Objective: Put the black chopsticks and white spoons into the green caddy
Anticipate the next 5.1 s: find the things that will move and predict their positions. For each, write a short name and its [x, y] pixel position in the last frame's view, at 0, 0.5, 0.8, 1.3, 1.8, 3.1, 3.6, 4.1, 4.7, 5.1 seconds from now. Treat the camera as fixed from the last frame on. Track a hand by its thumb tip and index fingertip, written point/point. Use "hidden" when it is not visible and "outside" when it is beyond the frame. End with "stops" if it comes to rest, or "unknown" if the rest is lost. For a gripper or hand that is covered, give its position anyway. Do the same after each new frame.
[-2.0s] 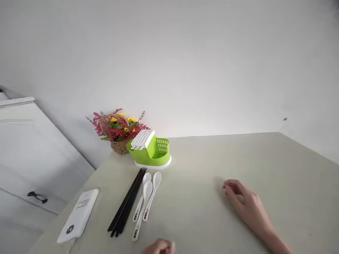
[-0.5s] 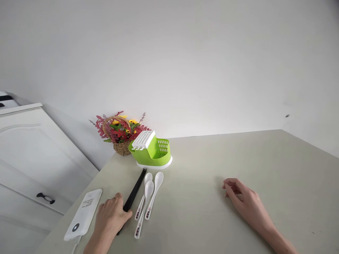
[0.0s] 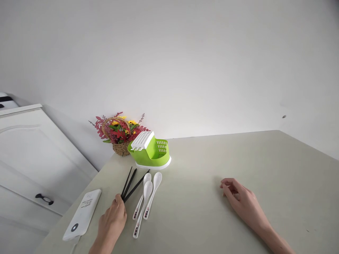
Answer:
green caddy with white rack: [150, 152] [150, 152] [150, 152] [150, 152] [150, 152] [150, 152] [150, 152] [150, 152] [158, 150] [198, 146]
pair of black chopsticks: [124, 194] [156, 196] [193, 198] [207, 204] [200, 205] stops
pair of black chopsticks: [126, 194] [157, 197] [195, 199] [208, 204] [205, 207] stops
pair of black chopsticks: [129, 195] [159, 198] [197, 199] [209, 204] [209, 209] stops
white spoon with patterned handle: [153, 193] [153, 193] [153, 193] [153, 193] [153, 193] [230, 196] [236, 204] [244, 212] stops
pair of white spoons: [143, 200] [143, 200] [143, 200] [143, 200] [143, 200] [227, 197] [230, 203] [232, 208] stops
left hand: [122, 209]/[123, 202] [158, 207]/[159, 206] [194, 209]/[194, 204] [204, 223]/[204, 208] [185, 201]/[180, 192] [219, 210]/[223, 200] [234, 225]/[235, 206] [197, 166]/[191, 157] [163, 144]/[156, 135] [217, 144]/[208, 132]
right hand: [224, 186]/[223, 188] [222, 188]/[220, 189] [221, 186]/[215, 181] [216, 189]/[212, 186] [219, 188]/[215, 188] [239, 174]/[226, 171] [229, 179]/[223, 179] [231, 179]/[226, 179] [259, 191]/[254, 183] [271, 203]/[265, 193]

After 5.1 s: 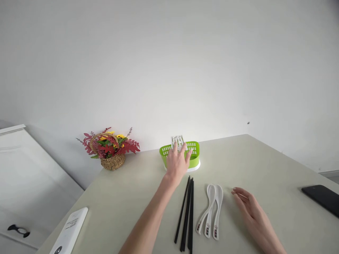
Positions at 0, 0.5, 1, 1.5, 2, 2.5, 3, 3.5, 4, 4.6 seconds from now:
green caddy with white rack: [180, 155] [192, 156] stops
pair of black chopsticks: [183, 210] [183, 210] [183, 210] [183, 210] [183, 210] [184, 206] [169, 193] [162, 183] [162, 184] [169, 180]
left hand: [192, 152]/[186, 143] [199, 159]/[194, 147] [173, 179]/[169, 188] [177, 186]/[174, 193] [186, 196]/[179, 199] [187, 199]/[178, 199] [171, 189]/[170, 189] [162, 181]/[164, 182] [164, 182]/[164, 185] [167, 181]/[168, 181]
right hand: [236, 198]/[234, 191] [236, 201]/[236, 194] [236, 203]/[235, 200] [235, 207]/[235, 205] [234, 206]/[234, 204] stops

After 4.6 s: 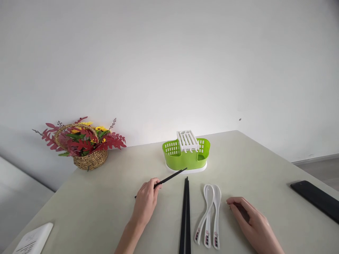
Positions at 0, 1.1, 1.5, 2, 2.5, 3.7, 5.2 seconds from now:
pair of black chopsticks: [160, 183] [146, 175] [153, 176] [176, 188] [179, 186] [173, 133] [170, 141]
left hand: [159, 185]/[160, 185] [151, 177]/[150, 176] [156, 181]/[157, 181] [177, 196]/[178, 195] [178, 197]/[183, 197] [171, 191]/[175, 199] [188, 218]/[179, 212]
right hand: [232, 207]/[229, 205] [231, 206]/[228, 205] [232, 207]/[229, 205] [183, 189]/[180, 178] [174, 175]/[180, 187] [171, 112]/[175, 124] [173, 159]/[165, 159]

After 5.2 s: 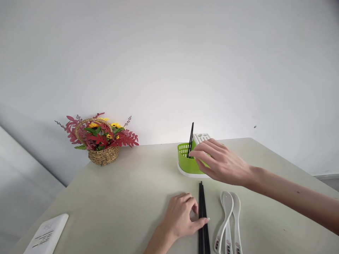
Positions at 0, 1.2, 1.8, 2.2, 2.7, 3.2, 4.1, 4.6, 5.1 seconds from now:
pair of black chopsticks: [201, 217] [163, 188] [184, 180] [196, 193] [199, 193] [201, 191] [200, 184] [205, 125] [189, 142]
left hand: [206, 222]/[196, 215] [166, 186]/[167, 189] [185, 185]/[186, 188] [199, 198]/[201, 199] [202, 204]/[204, 201] [202, 204]/[205, 202] [200, 206]/[202, 204] [198, 203]/[199, 208] [199, 203]/[200, 208]
right hand: [199, 158]/[191, 157] [231, 178]/[222, 185] [208, 178]/[201, 169] [198, 185]/[200, 195] [202, 185]/[204, 195] [205, 183]/[207, 195] [203, 165]/[210, 178] [220, 96]/[221, 106] [185, 125]/[188, 130]

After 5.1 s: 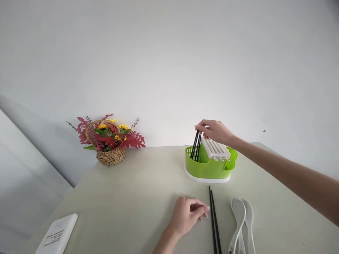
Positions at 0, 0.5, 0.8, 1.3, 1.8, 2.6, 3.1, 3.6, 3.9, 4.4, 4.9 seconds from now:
pair of black chopsticks: [215, 221] [215, 221] [215, 221] [215, 221] [209, 222] [185, 193] [202, 192] [206, 196] [210, 196] [223, 126] [198, 143]
left hand: [210, 208]/[211, 213] [211, 207]/[211, 213] [210, 207]/[211, 213] [211, 209]/[210, 217] [210, 219]/[205, 211] [187, 192]/[188, 195] [202, 194]/[202, 197] [207, 200]/[210, 200] [211, 203]/[213, 205] [206, 199]/[209, 207] [212, 205]/[215, 212]
right hand: [196, 127]/[198, 133] [195, 128]/[198, 133] [198, 127]/[199, 130] [209, 142]/[208, 143] [229, 178]/[225, 179] [240, 178]/[236, 179] [211, 190]/[203, 180] [209, 189]/[218, 202] [213, 188]/[219, 198] [238, 106]/[236, 116] [195, 128]/[199, 135]

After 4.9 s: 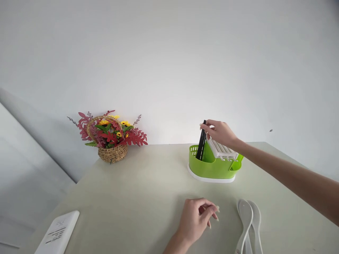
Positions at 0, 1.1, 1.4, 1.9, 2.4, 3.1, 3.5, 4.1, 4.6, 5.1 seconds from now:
white spoon with patterned handle: [257, 227] [257, 227] [257, 227] [272, 233] [255, 162] [206, 155] [207, 160] stops
right hand: [200, 125]/[204, 133] [264, 199]/[263, 203] [259, 211]/[257, 208] [263, 206]/[273, 213] [269, 151]/[270, 155] [213, 154]/[208, 154] [214, 160]/[210, 161] [216, 165]/[210, 160] [264, 201]/[255, 192] [246, 207]/[264, 228]

